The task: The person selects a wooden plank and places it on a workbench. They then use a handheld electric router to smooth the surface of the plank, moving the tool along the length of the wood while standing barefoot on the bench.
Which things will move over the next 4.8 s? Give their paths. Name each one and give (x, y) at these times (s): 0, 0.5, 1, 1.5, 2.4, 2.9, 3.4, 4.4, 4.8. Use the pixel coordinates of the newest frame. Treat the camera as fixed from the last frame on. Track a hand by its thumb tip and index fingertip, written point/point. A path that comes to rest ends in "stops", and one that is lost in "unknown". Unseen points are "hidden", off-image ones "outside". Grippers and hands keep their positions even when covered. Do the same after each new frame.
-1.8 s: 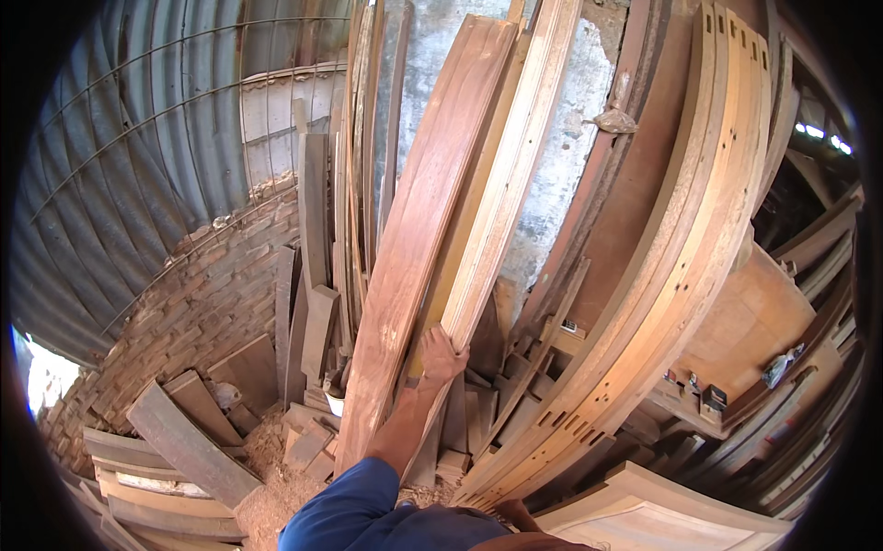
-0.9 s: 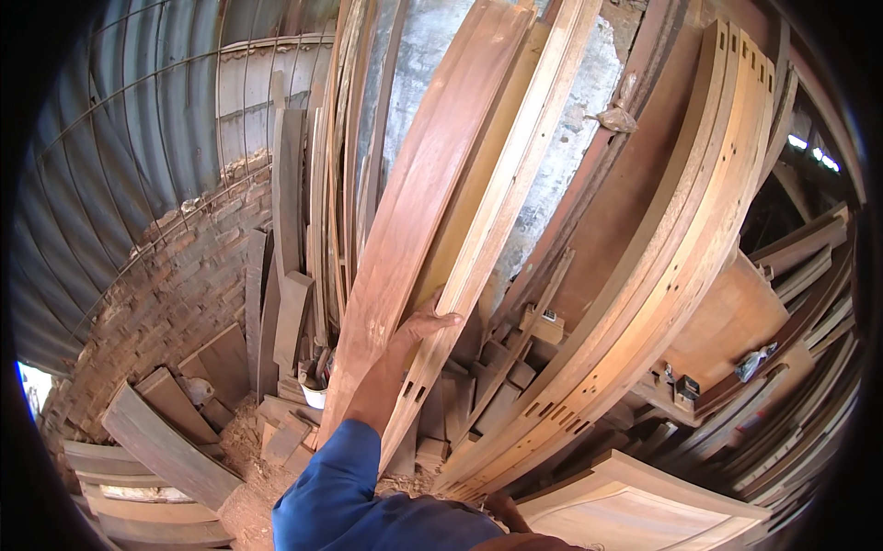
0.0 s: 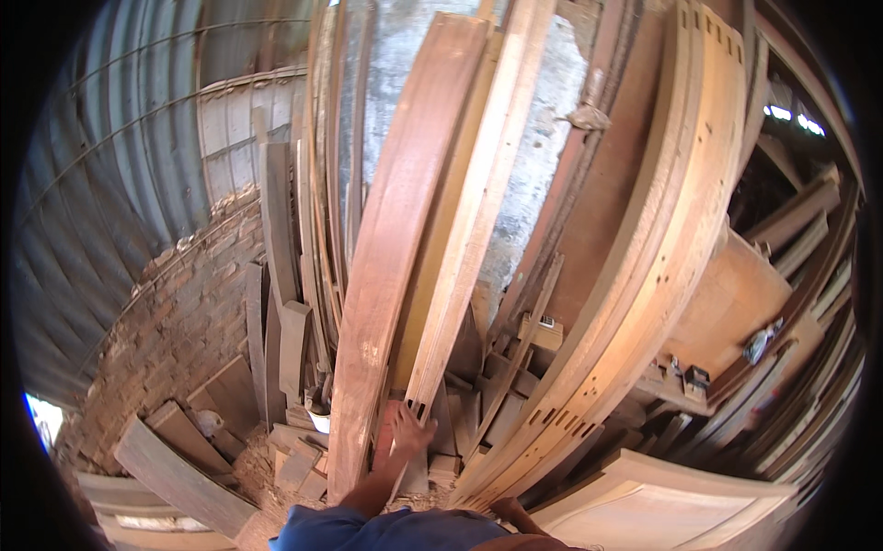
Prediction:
long light wooden plank with mortise slots: (615, 264) (615, 264) (592, 283) (601, 326) outside hidden hidden hidden hidden
left hand: (435, 420)/(400, 399) (561, 365)/(541, 319) (572, 316)/(550, 292) (554, 399)/(528, 353) outside outside unknown
right hand: (494, 514)/(495, 511) (493, 513)/(494, 514) outside (548, 462)/(543, 445) (502, 528)/(475, 510) outside outside unknown

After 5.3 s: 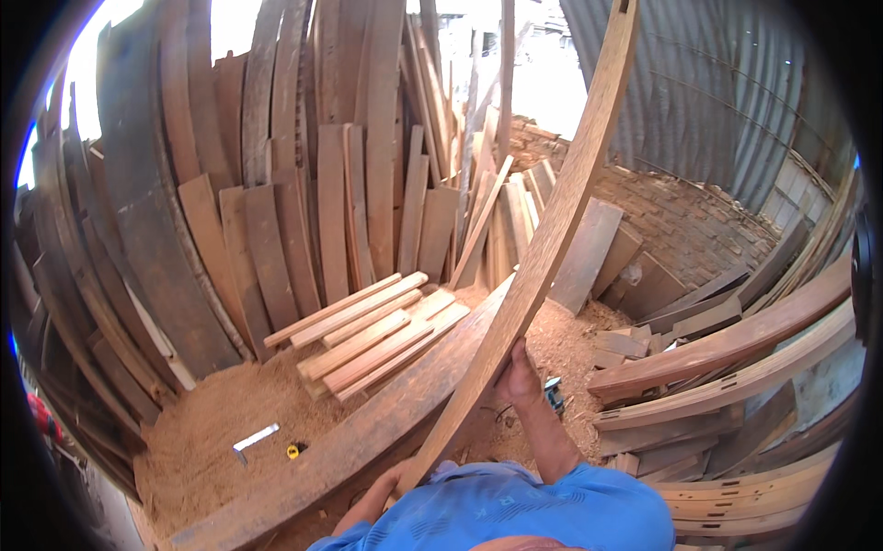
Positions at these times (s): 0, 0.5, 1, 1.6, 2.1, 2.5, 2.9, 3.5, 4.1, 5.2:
long light wooden plank with mortise slots: (516, 314) (493, 344) (425, 386) (383, 423) (364, 424) (385, 429) (394, 429) (407, 412) (456, 365) (487, 344)
right hand: (523, 343)/(492, 324) (519, 334)/(488, 332) (459, 350)/(480, 338) (423, 394)/(437, 393) (410, 406)/(435, 413) (423, 420)/(427, 418) (434, 424)/(437, 426) (456, 406)/(460, 411) (503, 455)/(501, 458) (536, 425)/(543, 425)

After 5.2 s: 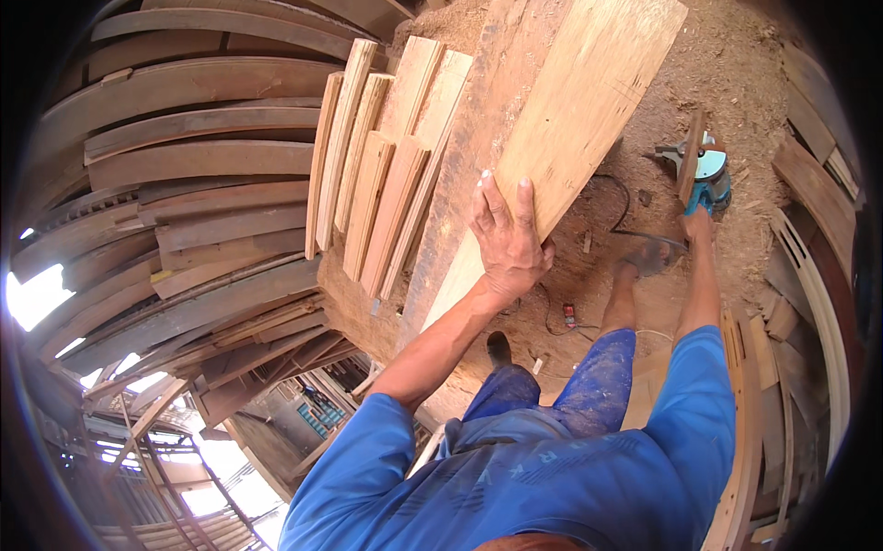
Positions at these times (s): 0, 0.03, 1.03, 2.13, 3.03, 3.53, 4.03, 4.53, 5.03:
long light wooden plank with mortise slots: (521, 193) (524, 195) (475, 270) stops
teal electric router with wooden fence: (704, 176) (705, 176) (562, 432) (435, 436) (440, 419) (430, 432) (435, 435) (427, 435) (429, 423)
left hand: (541, 239)/(522, 179) (541, 239)/(522, 178) (551, 409)/(584, 361) (396, 431)/(419, 406) (387, 418)/(415, 389) (376, 433)/(408, 407) (376, 438)/(406, 413) (373, 442)/(405, 418) (368, 443)/(399, 419)
right hand: (683, 215)/(696, 211) (685, 213)/(697, 211) (487, 513)/(507, 476) (390, 528)/(435, 524) (401, 498)/(444, 495) (390, 491)/(382, 485) (394, 479)/(393, 467) (446, 508)/(457, 493) (461, 475)/(465, 463)

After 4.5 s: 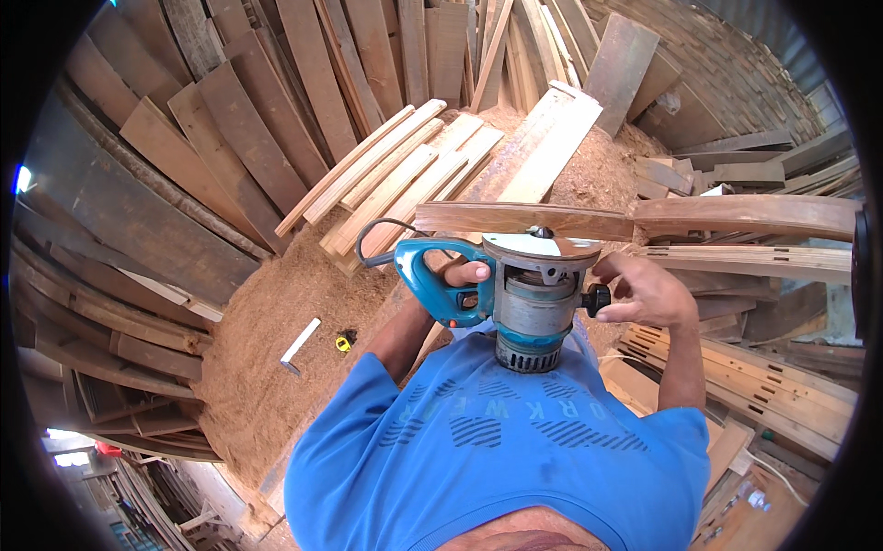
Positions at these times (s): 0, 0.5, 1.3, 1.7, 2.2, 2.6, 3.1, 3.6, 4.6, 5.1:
teal electric router with wooden fence: (521, 287) (514, 283) (515, 292) (516, 293) (523, 299) (511, 300) (505, 296) (494, 289) (504, 290) (502, 294)
left hand: (497, 246)/(506, 252) (489, 249)/(500, 254) (481, 265)/(495, 265) (481, 267)/(495, 265) (498, 262)/(510, 258) (492, 269)/(506, 262) (485, 263)/(500, 255) (477, 262)/(493, 253) (479, 273)/(494, 258) (480, 277)/(494, 259)
right hand: (603, 315)/(601, 278) (577, 312)/(581, 271) (572, 329)/(534, 298) (571, 331)/(550, 307) (569, 241)/(561, 211) (534, 244)/(527, 218) (528, 239)/(522, 215) (596, 294)/(583, 251) (566, 323)/(525, 294) (569, 325)/(523, 306)

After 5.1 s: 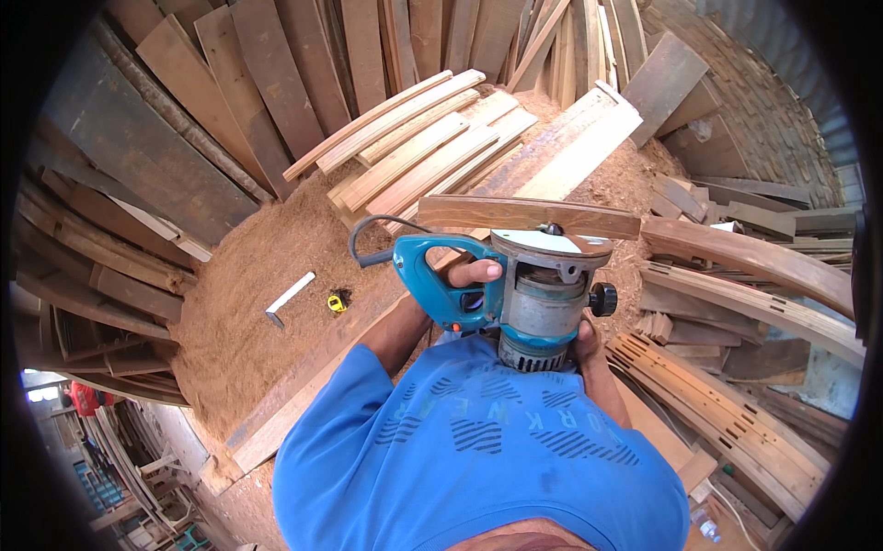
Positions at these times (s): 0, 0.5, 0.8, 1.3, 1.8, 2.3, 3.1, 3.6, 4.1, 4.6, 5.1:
teal electric router with wooden fence: (528, 284) (526, 285) (533, 286) (535, 290) (539, 295) (536, 301) (529, 291) (532, 285) (528, 288) (523, 285) (536, 296)
left hand: (520, 265)/(529, 247) (519, 267)/(528, 246) (521, 268)/(530, 245) (520, 276)/(532, 254) (525, 290)/(533, 255) (517, 293)/(525, 271) (512, 276)/(524, 246) (516, 280)/(525, 243) (518, 286)/(527, 248) (518, 286)/(528, 243) (520, 309)/(537, 255)
right hand: (588, 328)/(539, 298) (594, 320)/(598, 275) (607, 298)/(592, 289) (588, 317)/(588, 292) (611, 240)/(607, 211) (570, 252)/(572, 226) (622, 278)/(624, 241) (591, 307)/(596, 277) (589, 310)/(592, 289) (579, 304)/(583, 283) (585, 319)/(578, 270)

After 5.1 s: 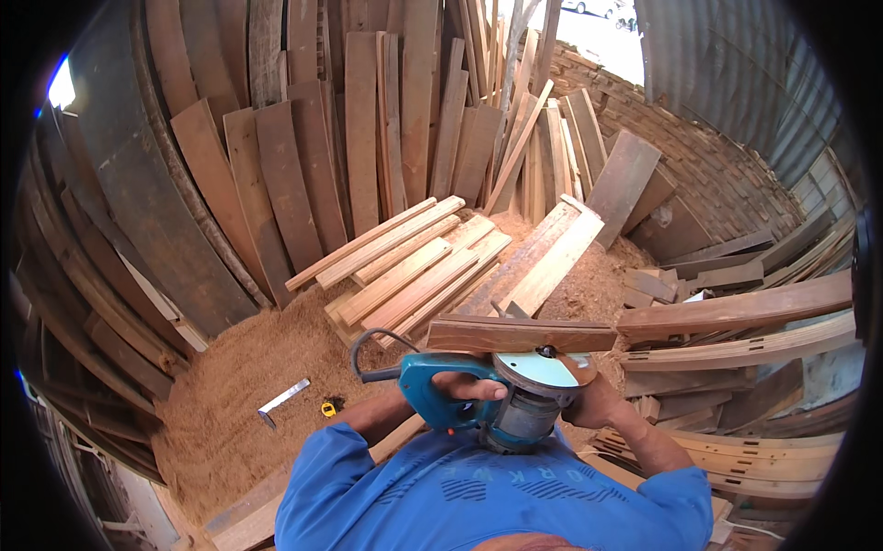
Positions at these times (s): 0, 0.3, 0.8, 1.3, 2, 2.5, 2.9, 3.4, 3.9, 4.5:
teal electric router with wooden fence: (517, 388) (505, 380) (509, 385) (511, 384) (484, 375) (486, 372) (492, 374) (489, 378) (499, 380) (504, 374)
left hand: (504, 394)/(515, 353) (502, 386)/(514, 348) (494, 387)/(507, 347) (497, 381)/(508, 344) (473, 387)/(488, 360) (474, 383)/(489, 357) (478, 382)/(492, 357) (479, 384)/(493, 357) (480, 382)/(495, 354) (482, 361)/(503, 345)
right hand: (565, 405)/(553, 364) (558, 394)/(560, 369) (560, 398)/(563, 387) (564, 396)/(563, 385) (538, 397)/(501, 386) (536, 395)/(504, 380) (542, 391)/(501, 386) (548, 391)/(554, 348) (555, 396)/(559, 382) (557, 384)/(557, 358)

